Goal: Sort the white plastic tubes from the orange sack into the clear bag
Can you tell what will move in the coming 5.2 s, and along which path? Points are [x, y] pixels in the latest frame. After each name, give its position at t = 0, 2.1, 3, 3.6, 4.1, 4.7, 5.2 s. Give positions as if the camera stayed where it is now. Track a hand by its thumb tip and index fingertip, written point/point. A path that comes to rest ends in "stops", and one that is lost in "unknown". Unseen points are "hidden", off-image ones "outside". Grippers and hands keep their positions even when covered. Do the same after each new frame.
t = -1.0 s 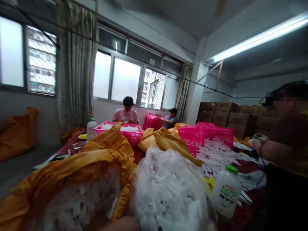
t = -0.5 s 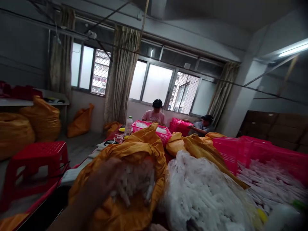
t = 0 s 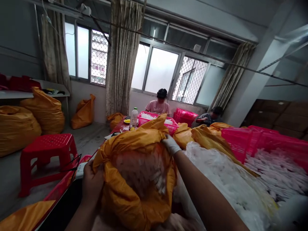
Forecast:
orange sack of white tubes: [135, 176] hidden [145, 168] stops
handful of white plastic tubes: hidden hidden [152, 191] outside outside outside outside
short white plastic tube: hidden [169, 228] outside hidden hidden hidden hidden
small white plastic tube insert: hidden hidden hidden hidden [209, 187] outside outside

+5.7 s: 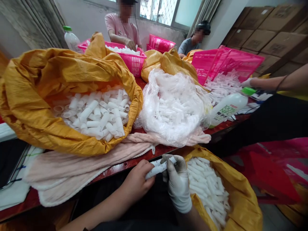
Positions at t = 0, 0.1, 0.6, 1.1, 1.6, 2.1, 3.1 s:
handful of white plastic tubes: [155, 169] [155, 173] [151, 182] [156, 186] [150, 191] [146, 190] hidden
left hand: [152, 176]/[157, 176] [153, 177]/[155, 180] [160, 196]/[153, 198] [160, 177]/[156, 185] [157, 183]/[162, 187] [153, 180]/[160, 186] [187, 156]/[184, 156]
right hand: [169, 160]/[168, 161] [165, 162]/[162, 163] [158, 173]/[157, 174] [175, 164]/[171, 165] [167, 164]/[159, 169] [163, 170]/[155, 170] [196, 165]/[199, 157]

